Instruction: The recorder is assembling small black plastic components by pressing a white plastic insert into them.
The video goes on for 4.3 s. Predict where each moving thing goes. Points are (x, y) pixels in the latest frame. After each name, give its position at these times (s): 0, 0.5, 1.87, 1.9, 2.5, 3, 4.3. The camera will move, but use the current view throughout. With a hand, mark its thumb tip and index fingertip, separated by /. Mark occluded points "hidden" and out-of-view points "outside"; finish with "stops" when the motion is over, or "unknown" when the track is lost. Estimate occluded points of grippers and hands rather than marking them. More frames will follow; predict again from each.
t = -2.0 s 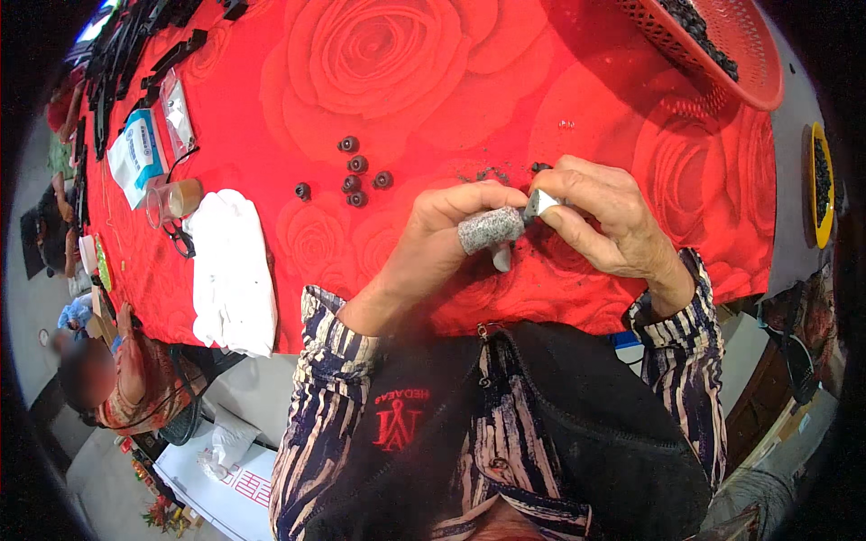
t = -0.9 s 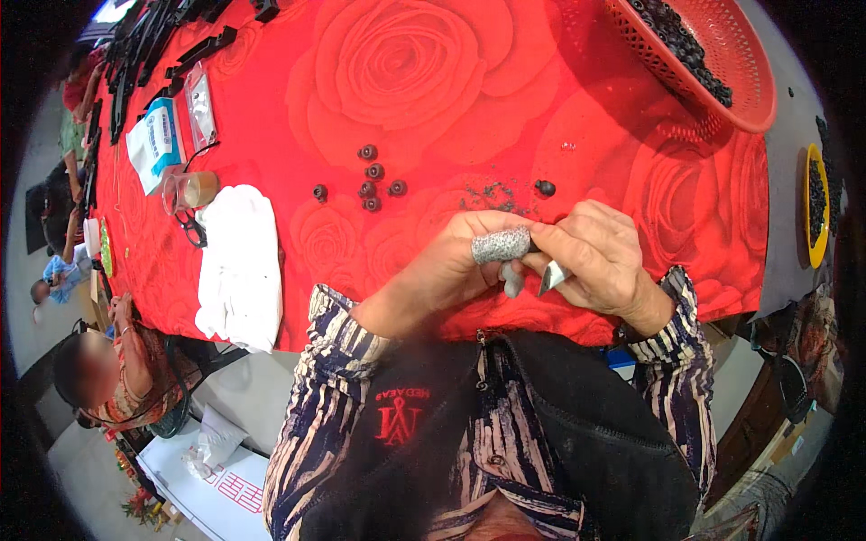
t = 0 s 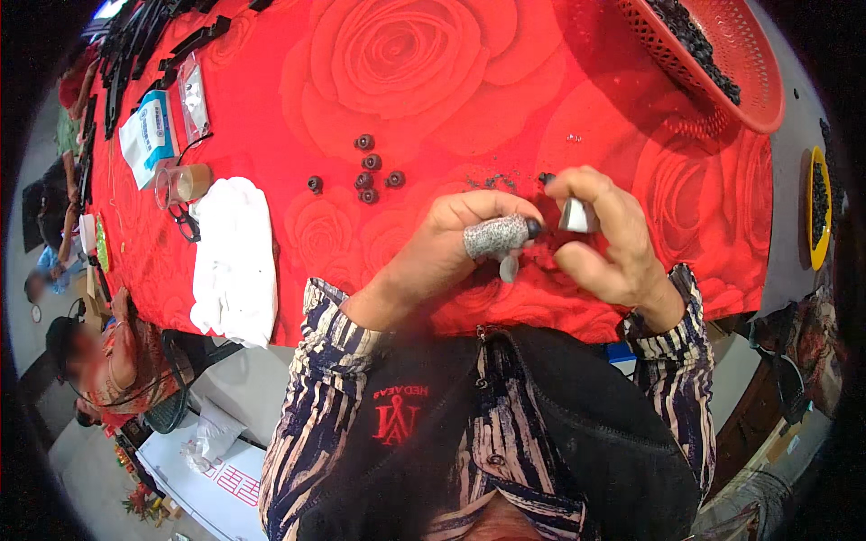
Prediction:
small metal trimming blade: (575, 216) (549, 208) (541, 239) (542, 245) (573, 280) (572, 235) (577, 289)
small round black plastic part: (532, 227) (531, 219) (521, 208) (517, 201) (539, 230) (545, 224) (539, 236)
left hand: (517, 225)/(536, 223) (516, 223)/(534, 210) (504, 207)/(523, 211) (497, 199)/(517, 202) (519, 230)/(543, 230) (525, 244)/(534, 215) (525, 236)/(545, 239)
right hand: (555, 230)/(559, 192) (555, 218)/(549, 195) (551, 242)/(537, 213) (551, 245)/(537, 215) (536, 250)/(546, 225) (535, 247)/(542, 216) (537, 256)/(542, 225)

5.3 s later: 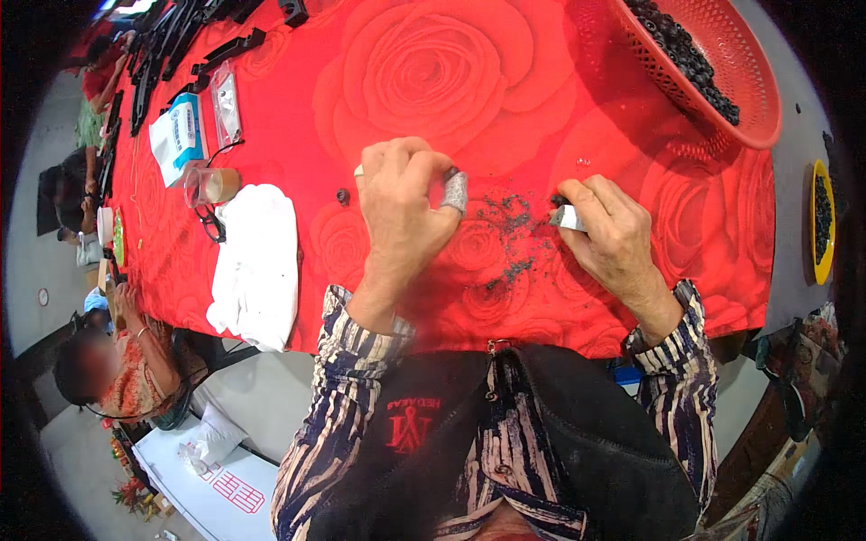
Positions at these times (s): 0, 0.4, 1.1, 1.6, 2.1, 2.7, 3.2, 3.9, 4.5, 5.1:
small metal trimming blade: (566, 218) (565, 282) (591, 270) (583, 307) (580, 308) (564, 233) (560, 233) (555, 237) (566, 219) (557, 226)
small round black plastic part: (449, 173) (458, 149) stops
small round black plastic part: (559, 202) (541, 243) (552, 266) (550, 255) (546, 259) (538, 244) (541, 245) (538, 234) (535, 232) (540, 239)
left hand: (445, 182)/(443, 168) (529, 251)/(528, 231) (536, 265)/(551, 270) (535, 251)/(556, 249) (531, 259)/(550, 255) (524, 256)/(538, 241) (532, 259)/(543, 238) (527, 243)/(540, 233) (523, 244)/(532, 226) (532, 261)/(536, 227)
right hand: (563, 210)/(567, 187) (543, 260)/(547, 235) (549, 281)/(547, 256) (553, 270)/(556, 247) (544, 275)/(553, 250) (563, 248)/(558, 221) (561, 246)/(557, 224) (557, 249)/(553, 227) (565, 232)/(561, 215) (559, 240)/(553, 220)

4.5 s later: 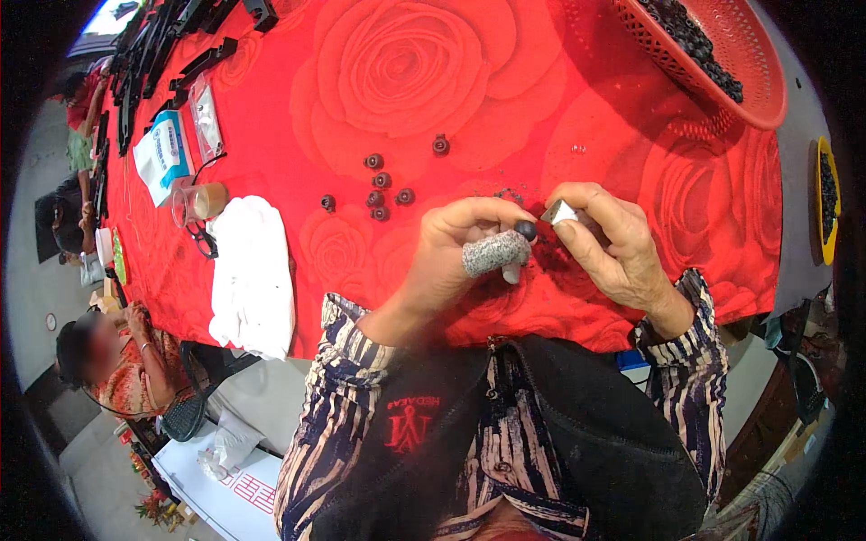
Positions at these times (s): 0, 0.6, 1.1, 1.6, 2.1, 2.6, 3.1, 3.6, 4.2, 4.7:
small round black plastic part: (526, 231) (532, 237) (512, 223) (510, 220) (515, 225) (521, 230) (522, 224) (523, 223) (531, 228) (531, 228)
left hand: (515, 243)/(524, 222) (526, 259)/(529, 223) (489, 232)/(523, 214) (487, 232)/(520, 206) (499, 239)/(520, 212) (515, 252)/(529, 218) (518, 248)/(528, 212) (523, 246)/(528, 207) (524, 247)/(536, 216) (520, 238)/(536, 218)

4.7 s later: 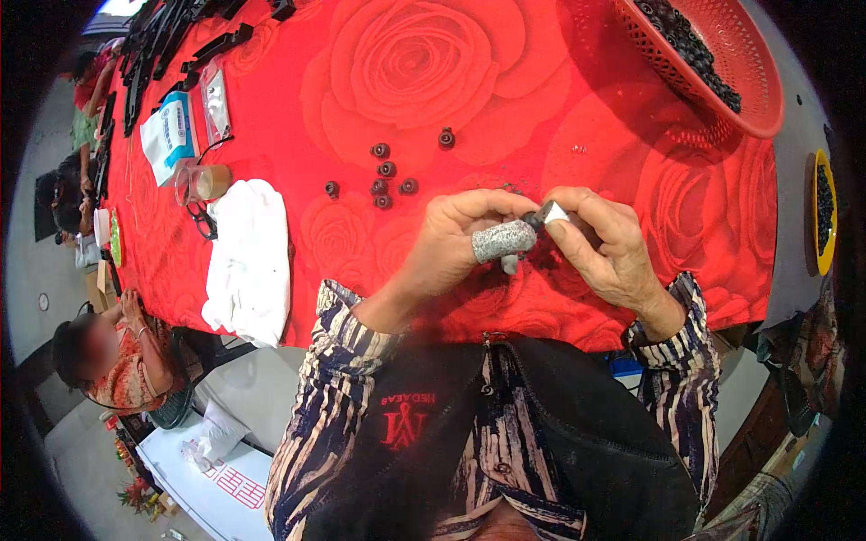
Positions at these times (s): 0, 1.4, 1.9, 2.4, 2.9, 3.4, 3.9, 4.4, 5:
small metal trimming blade: (552, 214) (575, 214) (552, 255) (566, 219) (552, 209) (552, 207) (554, 207) (561, 198) (551, 182)
small round black plastic part: (532, 222) (535, 214) (543, 226) (530, 213) (532, 215) (533, 213) (523, 207) (475, 150) hidden
small bunch of black plastic parts: (380, 183) (380, 183) (380, 183) (380, 183) (380, 183) (380, 183) (380, 183) (380, 183) (379, 155)
left hand: (522, 230)/(537, 212) (519, 220)/(539, 206) (524, 220)/(550, 220) (512, 218)/(533, 205) (511, 219)/(530, 200) (511, 216)/(531, 198) (506, 210)/(525, 199) (473, 159)/(472, 144) (376, 161)/(360, 143)
right hand: (553, 227)/(548, 209) (558, 224)/(558, 196) (550, 244)/(552, 216) (559, 233)/(559, 198) (555, 223)/(552, 198) (555, 221)/(553, 197) (556, 220)/(551, 198) (563, 207)/(558, 187) (554, 194)/(551, 178)

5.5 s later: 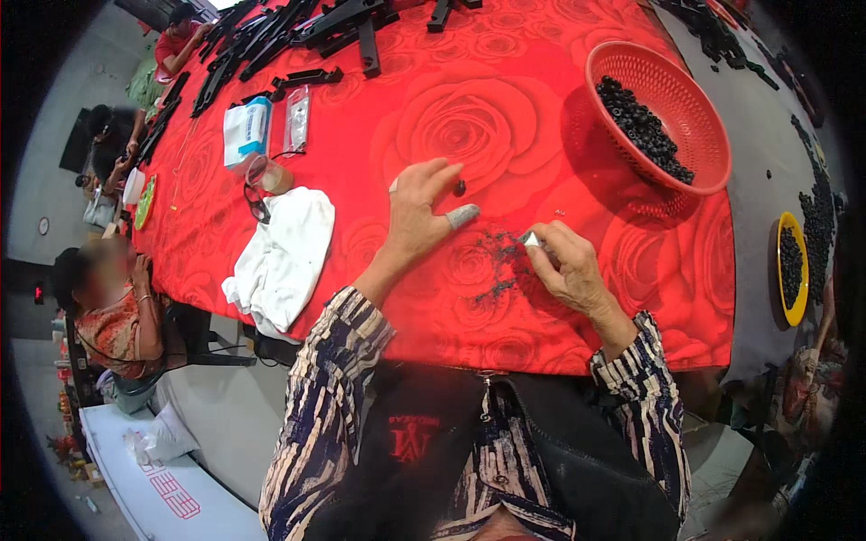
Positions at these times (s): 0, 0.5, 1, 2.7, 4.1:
small metal trimming blade: (529, 239) (526, 244) (533, 243) (556, 215) (544, 228)
small bunch of black plastic parts: (456, 189) (422, 204) hidden hidden hidden
left hand: (469, 207)/(451, 171) (434, 204)/(436, 189) (428, 231)/(422, 219) (344, 325)/(339, 316) outside
right hand: (532, 250)/(533, 235) (530, 253)/(531, 242) (538, 252)/(536, 237) (558, 219)/(554, 207) (547, 235)/(544, 218)

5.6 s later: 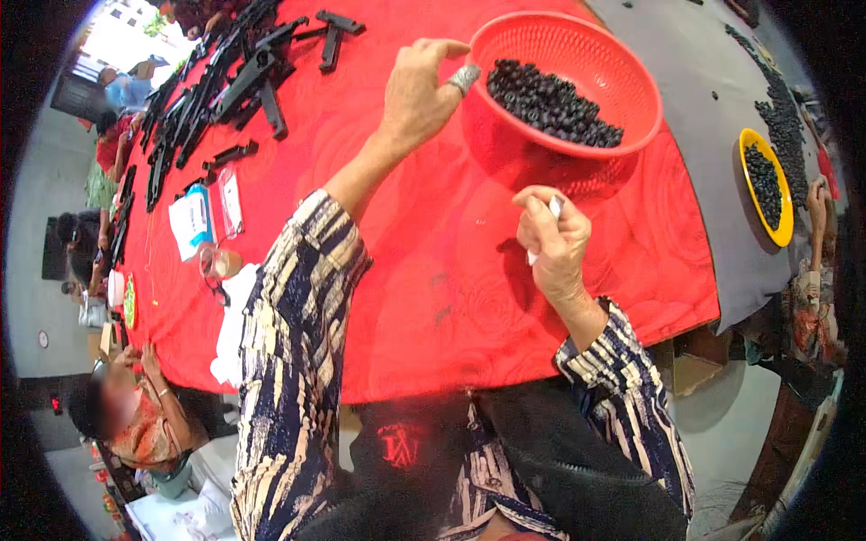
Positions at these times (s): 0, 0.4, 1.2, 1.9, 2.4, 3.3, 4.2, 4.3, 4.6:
small metal trimming blade: (553, 208) (582, 197) (576, 188) (573, 198) (582, 193) (582, 188) (582, 192) (576, 199) (522, 225)
red plastic basket of black parts: (566, 85) (566, 85) (555, 83) (560, 89) (567, 94) (573, 103) (566, 94) (560, 91) (558, 85)
large handful of black plastic parts: hidden hidden (563, 108) (561, 97) (477, 60) (432, 205) (406, 199) stops
small round black plastic part: hidden hidden hidden hidden hidden hidden (386, 223) (385, 223) (380, 244)
left hand: (475, 70)/(460, 45) (582, 152)/(544, 95) (571, 158)/(564, 111) (565, 109)/(567, 94) (506, 60)/(504, 56) (431, 225)/(423, 191) (384, 238)/(374, 223) (382, 235)/(374, 223) (368, 242)/(377, 234)
right hand: (524, 205)/(515, 202) (559, 188)/(551, 183) (558, 174)/(557, 155) (550, 181)/(548, 169) (555, 174)/(553, 162) (558, 171)/(565, 151) (560, 172)/(578, 133) (555, 179)/(571, 140) (499, 216)/(494, 194)

